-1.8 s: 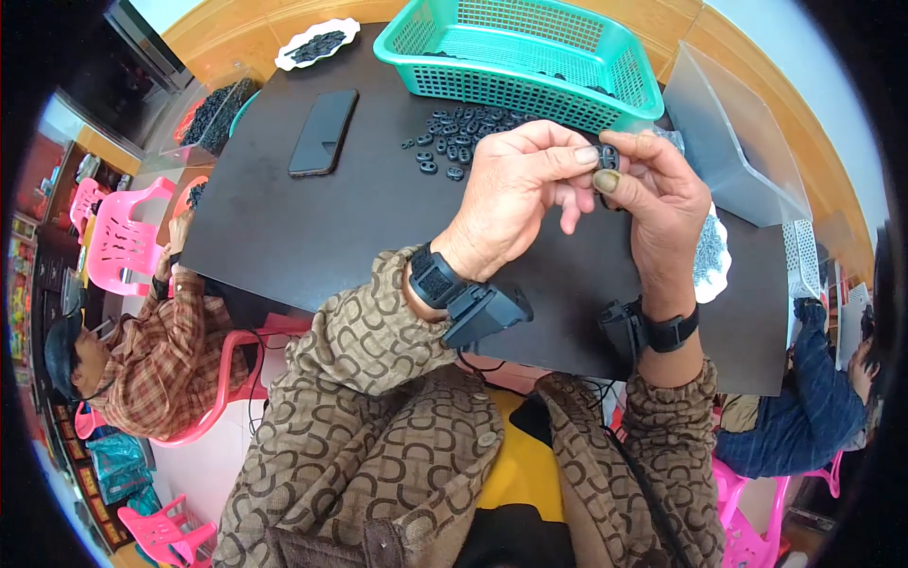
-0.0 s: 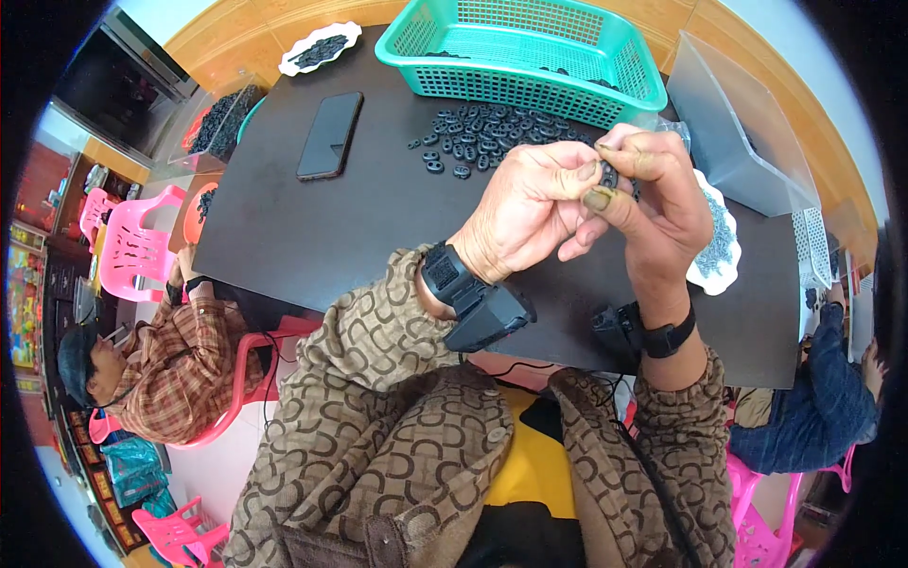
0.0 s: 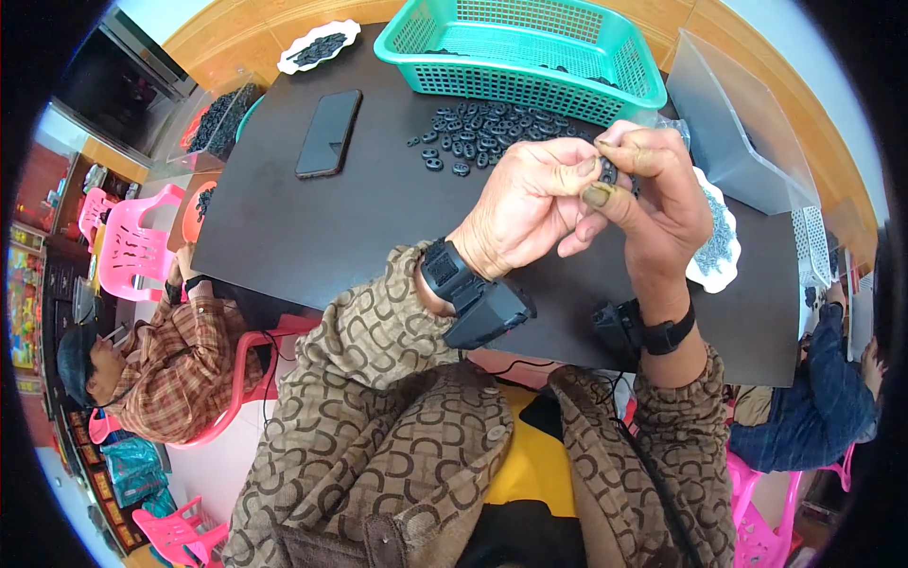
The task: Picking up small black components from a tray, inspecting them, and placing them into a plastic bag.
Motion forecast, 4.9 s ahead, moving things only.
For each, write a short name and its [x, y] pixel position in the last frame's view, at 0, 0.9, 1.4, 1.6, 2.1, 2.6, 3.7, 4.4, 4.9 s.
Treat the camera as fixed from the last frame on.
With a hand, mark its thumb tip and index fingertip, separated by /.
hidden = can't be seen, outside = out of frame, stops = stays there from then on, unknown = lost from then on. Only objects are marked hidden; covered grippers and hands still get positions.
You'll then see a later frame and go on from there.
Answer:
left hand: [579, 162]/[606, 191] [533, 134]/[532, 147] [527, 201]/[517, 187] [525, 202]/[519, 192] [518, 195]/[516, 187] [545, 216]/[539, 204] [541, 223]/[539, 212] [568, 216]/[569, 212] [576, 206]/[584, 203]
right hand: [575, 208]/[603, 173] [746, 141]/[742, 123] [691, 188]/[693, 170] [691, 196]/[693, 179] [677, 196]/[677, 180] [714, 216]/[711, 203] [713, 224]/[708, 213] [710, 234]/[703, 224] [705, 232]/[697, 224]

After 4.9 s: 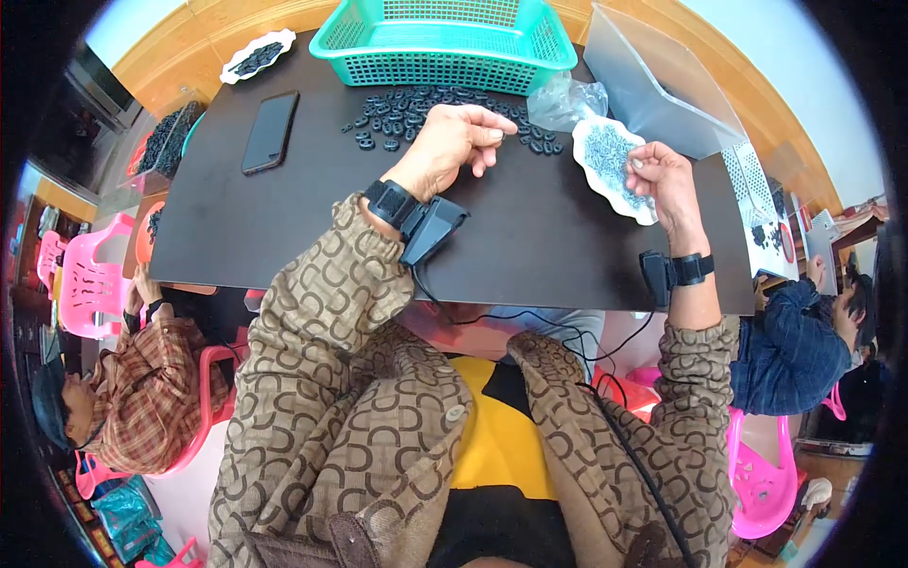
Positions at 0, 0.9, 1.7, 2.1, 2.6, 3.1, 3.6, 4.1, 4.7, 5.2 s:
small black plastic plunger: hidden [473, 158] hidden hidden hidden [486, 131] [493, 135] [493, 136] hidden hidden
tiny metal spring: [631, 159] [594, 145] [502, 115] [517, 109] [519, 109] [521, 99] [522, 104] [521, 105] [523, 102] [528, 97]
left hand: [497, 147]/[506, 145] [479, 149]/[490, 158] [489, 129]/[494, 139] [505, 120]/[506, 131] [501, 116]/[502, 133] [500, 108]/[504, 125] [504, 114]/[503, 133] [504, 116]/[506, 131] [515, 120]/[509, 112] [522, 115]/[515, 123]
right hand: [637, 157]/[628, 151] [606, 160]/[596, 155] [510, 127]/[506, 126] [528, 124]/[521, 121] [529, 117]/[530, 118] [539, 115]/[538, 111] [534, 120]/[530, 113] [530, 124]/[529, 115] [538, 120]/[537, 113] [536, 115]/[533, 112]

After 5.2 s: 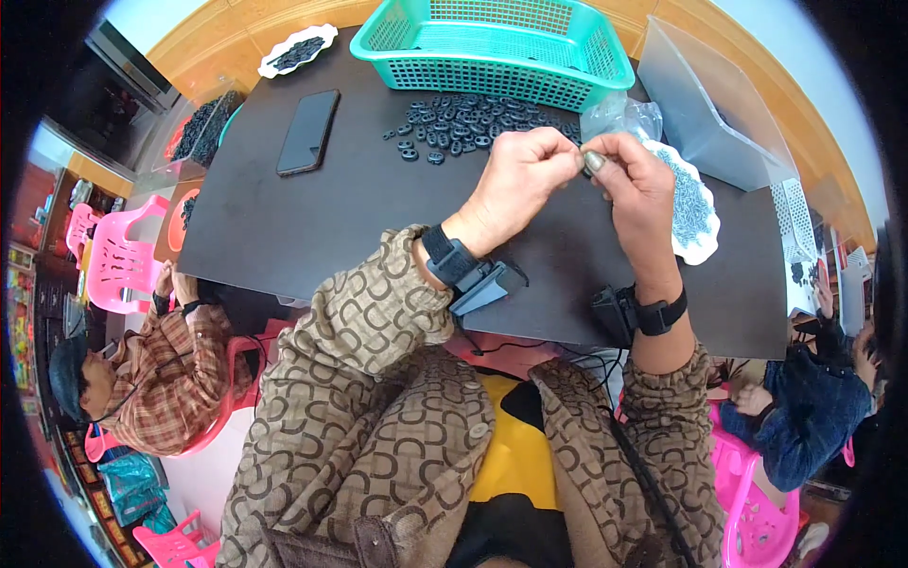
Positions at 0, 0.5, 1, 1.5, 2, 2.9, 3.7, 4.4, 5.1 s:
small black plastic plunger: hidden hidden hidden hidden hidden hidden [531, 202] [520, 191] [541, 174]
left hand: [574, 175]/[566, 180] [562, 177]/[560, 188] [558, 179]/[559, 199] [562, 184]/[559, 192] [556, 183]/[555, 200] [542, 183]/[544, 190] [556, 196]/[558, 204] [508, 156]/[526, 169] [493, 132]/[540, 152]
right hand: [588, 173]/[585, 170] [579, 176]/[576, 172] [578, 184]/[578, 178] [578, 183]/[577, 177] [575, 185]/[576, 182] [566, 177]/[563, 174] [608, 186]/[598, 172] [569, 185]/[571, 180] [533, 191]/[529, 184]

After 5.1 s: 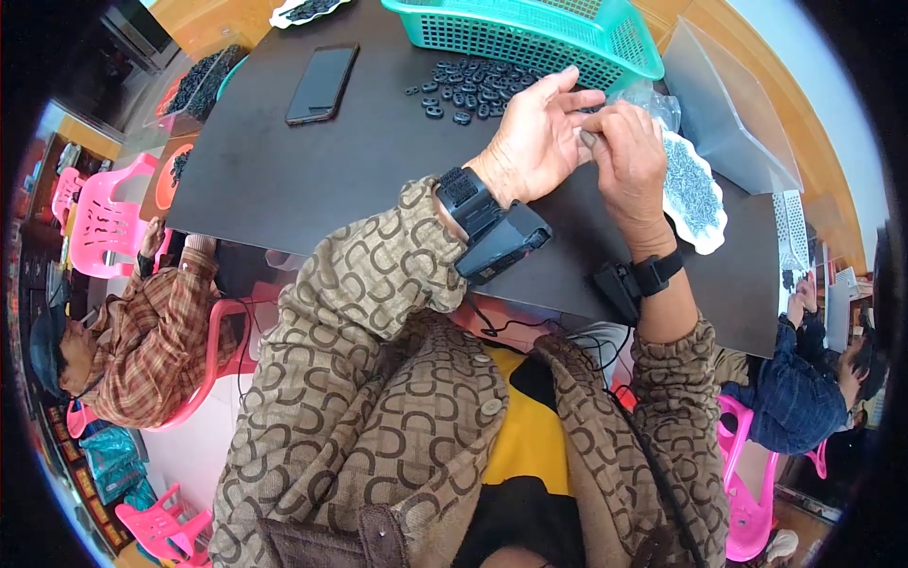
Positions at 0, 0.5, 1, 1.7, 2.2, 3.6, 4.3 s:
small black plastic plunger: [600, 133] [620, 122] [636, 114] [629, 111] hidden [633, 124] [627, 126]
left hand: [556, 83]/[599, 111] [605, 133]/[612, 134] [619, 117]/[621, 113] [617, 122]/[616, 129] [621, 141]/[620, 144] [616, 123]/[626, 130] [615, 125]/[623, 141]
right hand: [590, 148]/[590, 139] [626, 133]/[625, 126] [648, 136]/[647, 123] [652, 126]/[643, 120] [635, 133]/[628, 127] [647, 127]/[641, 121] [629, 130]/[623, 116]

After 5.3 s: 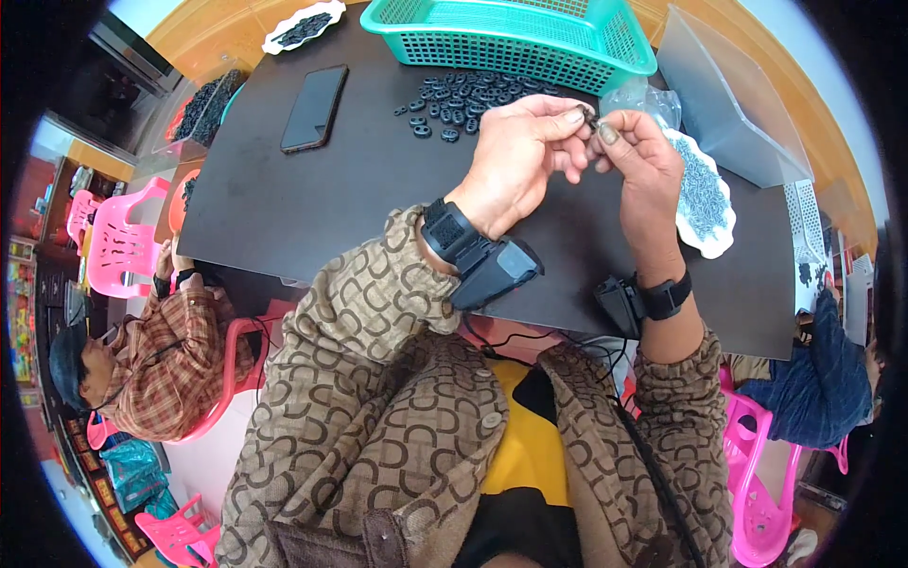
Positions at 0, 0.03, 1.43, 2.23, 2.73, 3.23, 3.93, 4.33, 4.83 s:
small black plastic plunger: [589, 118] [591, 120] hidden [587, 118] [600, 136] [587, 134] hidden hidden hidden
left hand: [573, 125]/[579, 131] [572, 124]/[577, 130] [590, 130]/[596, 142] [567, 121]/[577, 137] [586, 137]/[590, 149] [572, 139]/[579, 153] [498, 128]/[507, 141] [317, 86]/[333, 84] [373, 78]/[388, 78]
right hand: [603, 142]/[596, 138] [605, 143]/[601, 140] [617, 133]/[609, 130] [606, 133]/[599, 120] [607, 140]/[606, 141] [593, 146]/[592, 146] [542, 139]/[532, 140] [416, 150]/[416, 140] [456, 121]/[455, 125]

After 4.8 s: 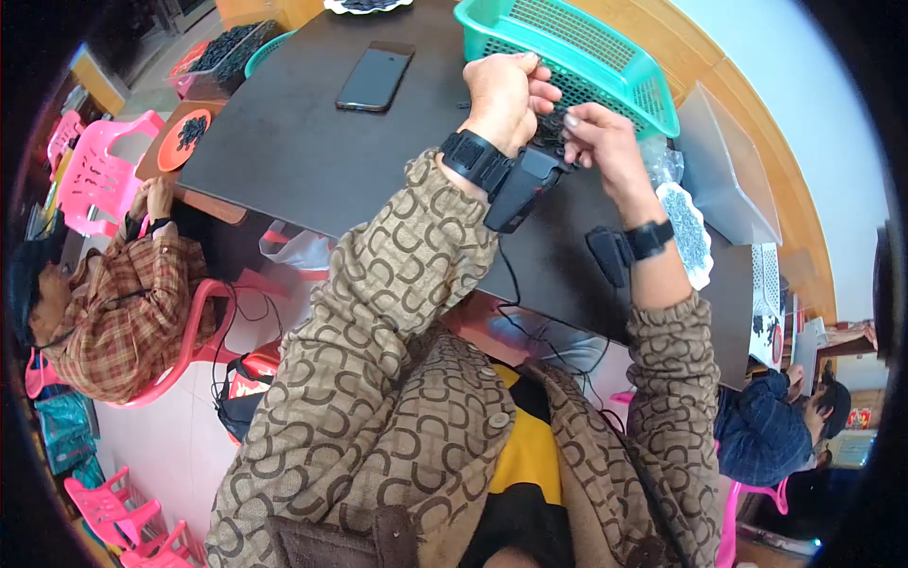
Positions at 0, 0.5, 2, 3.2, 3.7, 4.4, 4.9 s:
small black plastic plunger: hidden [627, 122] [649, 137] [671, 156] [666, 158] [639, 142] [642, 141]
tiny metal spring: hidden [630, 114] [652, 128] [676, 157] [663, 149] [645, 138] [647, 137]
black oval cord lock housing: [565, 131] [607, 163] [627, 168] [672, 158] [672, 160] [620, 169] [626, 171]
left hand: [523, 70]/[534, 76] [613, 125]/[623, 137] [634, 133]/[649, 151] [658, 150]/[659, 158] [650, 158]/[647, 157] [622, 142]/[629, 154] [629, 143]/[639, 160]
right hand: [564, 133]/[559, 136] [614, 184]/[612, 176] [673, 177]/[674, 167] [674, 169]/[663, 171] [674, 170]/[661, 177] [624, 180]/[618, 174] [625, 189]/[625, 169]

